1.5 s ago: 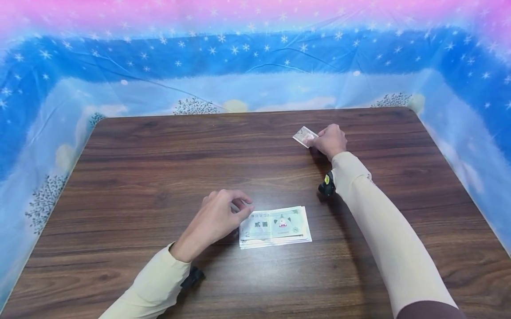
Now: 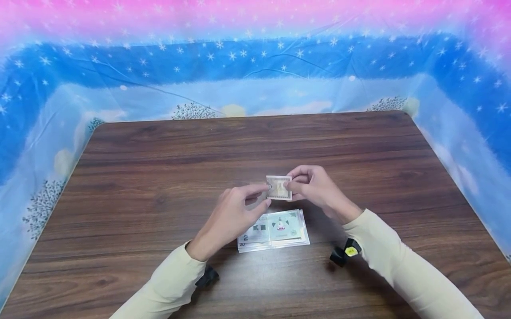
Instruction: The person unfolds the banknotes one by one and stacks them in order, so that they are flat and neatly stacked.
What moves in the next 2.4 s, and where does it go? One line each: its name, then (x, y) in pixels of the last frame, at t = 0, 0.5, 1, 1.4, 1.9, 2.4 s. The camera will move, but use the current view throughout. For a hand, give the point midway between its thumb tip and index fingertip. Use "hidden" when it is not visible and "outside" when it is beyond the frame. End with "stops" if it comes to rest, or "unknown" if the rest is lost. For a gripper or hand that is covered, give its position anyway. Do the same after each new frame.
small brown banknote: (279, 188) (272, 194) (270, 195) (273, 202) (271, 212) (270, 226)
left hand: (265, 193) (270, 196) (267, 197) (264, 198) (254, 205) (253, 218)
right hand: (279, 182) (265, 195) (265, 196) (268, 198) (282, 204) (284, 218)

